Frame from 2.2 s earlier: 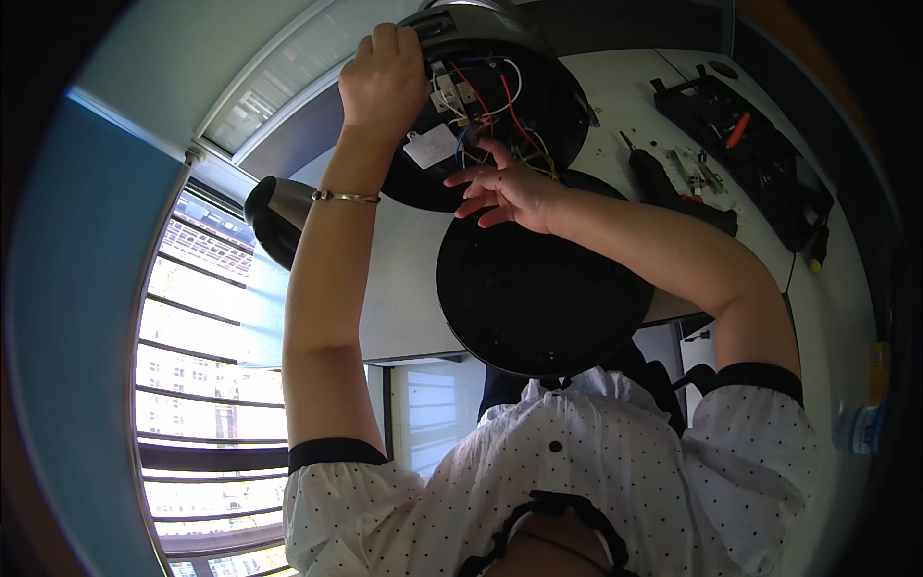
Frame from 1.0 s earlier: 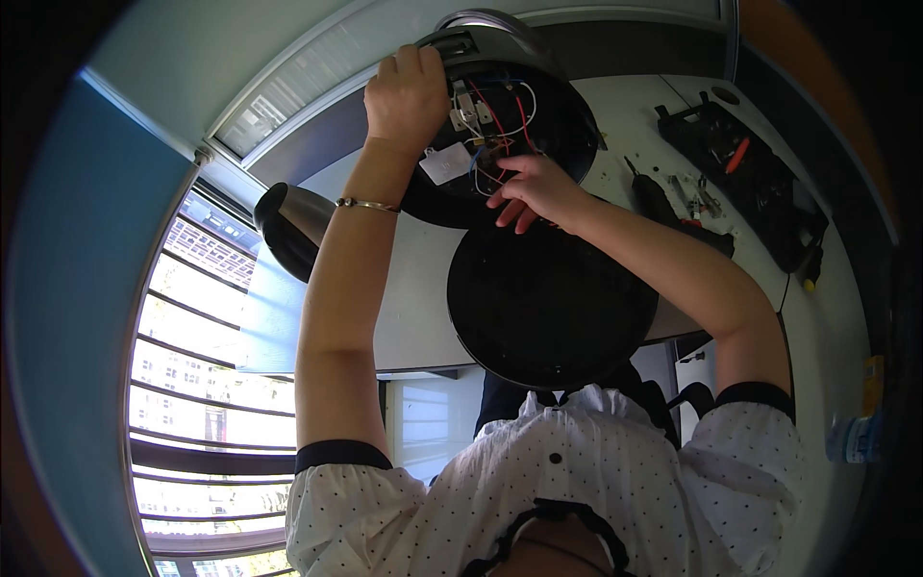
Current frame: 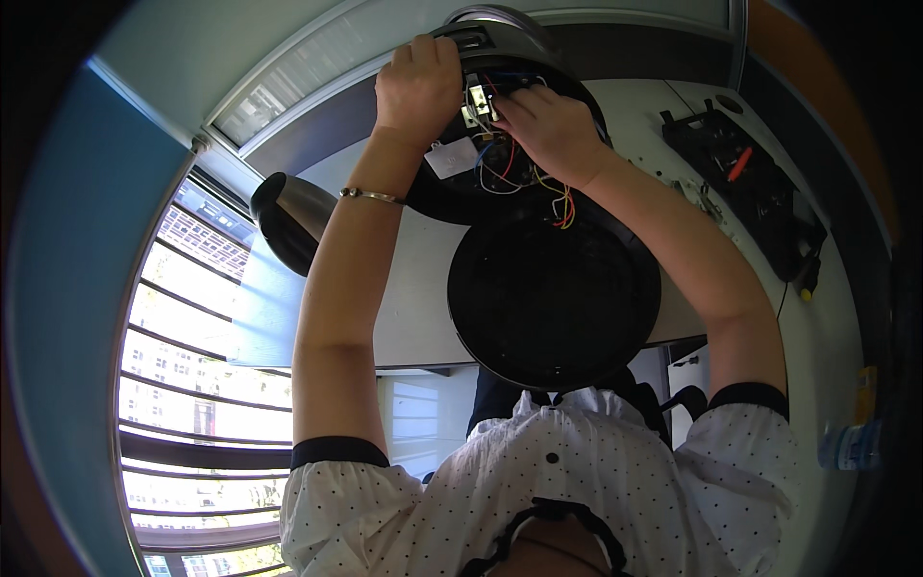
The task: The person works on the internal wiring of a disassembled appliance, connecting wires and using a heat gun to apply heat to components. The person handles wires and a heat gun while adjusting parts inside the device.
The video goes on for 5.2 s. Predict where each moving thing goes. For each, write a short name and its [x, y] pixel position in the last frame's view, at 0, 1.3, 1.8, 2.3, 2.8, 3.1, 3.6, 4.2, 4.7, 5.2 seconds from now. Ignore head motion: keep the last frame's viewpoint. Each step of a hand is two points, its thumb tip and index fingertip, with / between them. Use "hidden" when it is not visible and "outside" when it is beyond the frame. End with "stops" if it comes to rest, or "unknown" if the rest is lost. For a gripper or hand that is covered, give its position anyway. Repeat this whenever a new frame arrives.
right hand: [500, 125]/[500, 106] [501, 122]/[495, 96] [506, 124]/[504, 101] [498, 118]/[510, 96] [496, 113]/[507, 98] [496, 111]/[507, 97] [493, 109]/[506, 105] [489, 119]/[499, 96] [486, 110]/[498, 98] [490, 106]/[502, 94]

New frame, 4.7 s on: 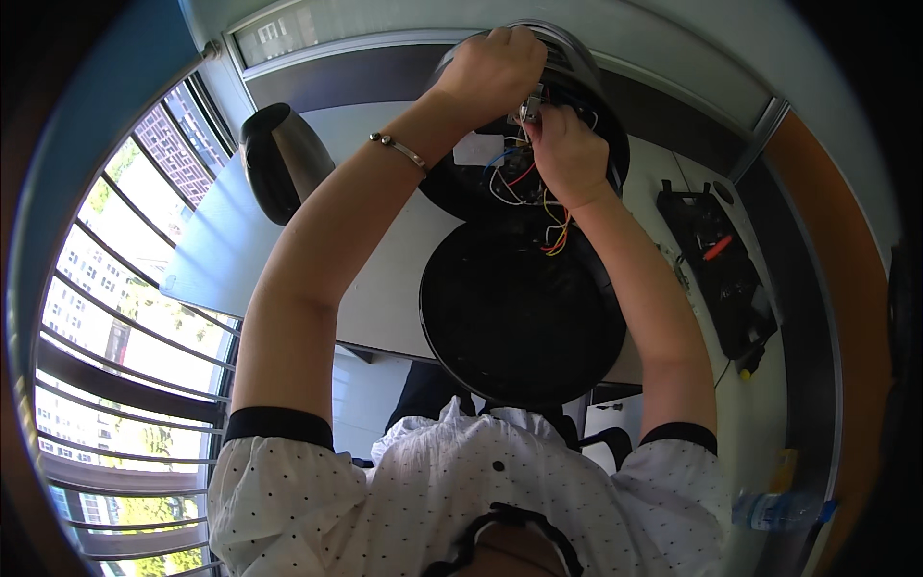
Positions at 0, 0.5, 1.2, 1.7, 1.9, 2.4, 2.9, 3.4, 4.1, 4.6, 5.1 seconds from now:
left hand: [519, 66]/[516, 63] [522, 62]/[520, 57] [530, 70]/[529, 54] [528, 70]/[525, 60] [518, 69]/[516, 63] [488, 62]/[498, 53] [487, 64]/[503, 51] [498, 60]/[506, 56] [492, 61]/[506, 53] stops
right hand: [522, 120]/[540, 113] [527, 117]/[545, 111] [531, 116]/[550, 110] [531, 127]/[552, 110] [535, 141]/[554, 126] [532, 161]/[526, 130] [536, 168]/[528, 120] [536, 174]/[529, 121] [531, 172]/[527, 126] [528, 173]/[534, 121] [529, 173]/[534, 121]

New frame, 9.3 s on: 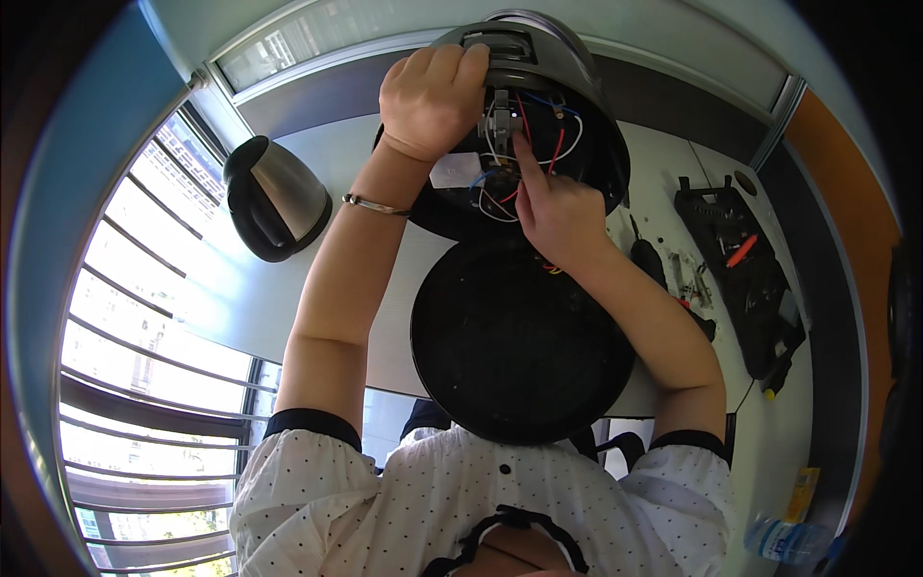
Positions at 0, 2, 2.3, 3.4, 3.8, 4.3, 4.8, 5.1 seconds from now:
open electric cooker body with wiring: [506, 130] [521, 142] [529, 140] [518, 131] [512, 130] [503, 129] stops
small white ceramic component: hidden hidden hidden hidden hidden [560, 173] [520, 141] [518, 129]
right hand: [526, 188]/[515, 132] [713, 242]/[710, 233] [723, 306]/[726, 295] [693, 259]/[694, 256] [693, 254]/[692, 246] [564, 185]/[565, 162] [526, 152]/[526, 132] [524, 140]/[524, 121]

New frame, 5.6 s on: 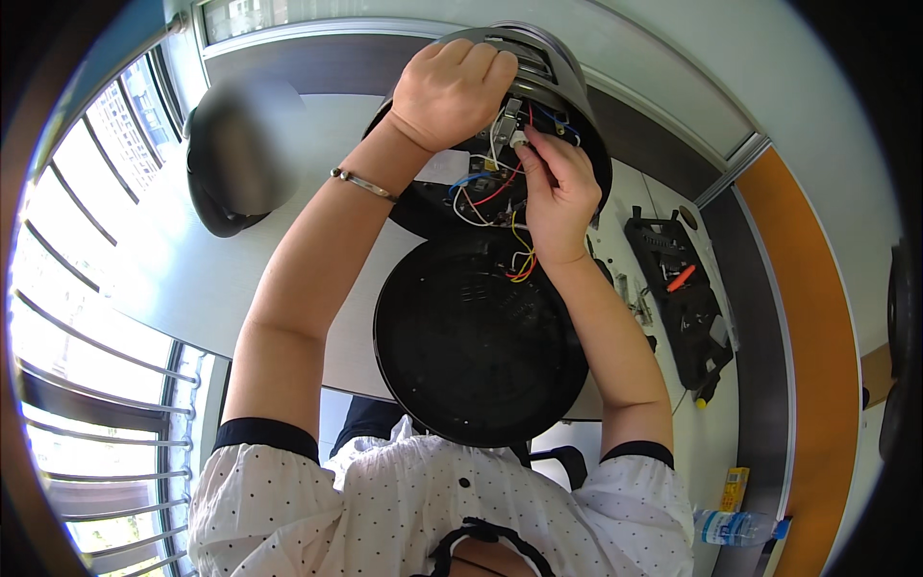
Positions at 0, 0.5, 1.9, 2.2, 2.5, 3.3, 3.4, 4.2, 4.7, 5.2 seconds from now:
open electric cooker body with wiring: [500, 133] hidden [503, 141] [505, 140] [505, 139] [504, 142] [503, 141] [503, 137] [503, 136] [512, 149]
right hand: [520, 148]/[528, 133] [521, 145]/[529, 130] [519, 137]/[525, 129] [521, 135]/[528, 125] [519, 140]/[525, 126] [519, 140]/[517, 131] [520, 141]/[519, 130] [518, 145]/[526, 121] [525, 162]/[535, 152] [639, 280]/[644, 276]

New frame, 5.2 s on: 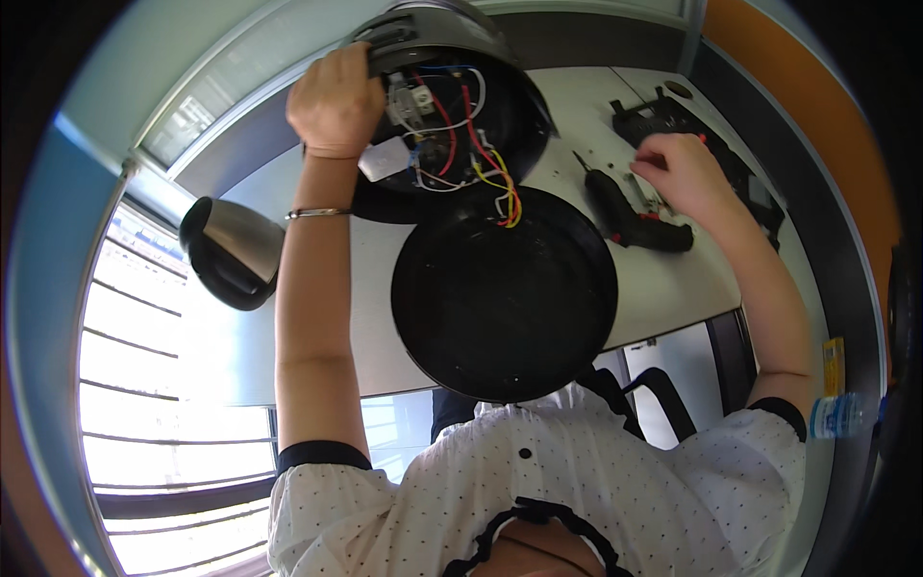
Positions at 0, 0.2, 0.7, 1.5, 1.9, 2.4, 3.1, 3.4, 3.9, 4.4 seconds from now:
open electric cooker body with wiring: [436, 113] [439, 114] [444, 108] [421, 105] [417, 111] stops
black and red cordless screwdriver: [625, 219] [625, 219] [625, 219] [628, 214] [697, 185] [614, 218] [519, 183] stops
right hand: [636, 169]/[642, 162] [707, 230]/[709, 221] [713, 212]/[714, 200] [645, 240]/[652, 212] [712, 228]/[701, 203] [629, 279]/[628, 225] [535, 239]/[547, 193] [537, 235]/[548, 190] stops

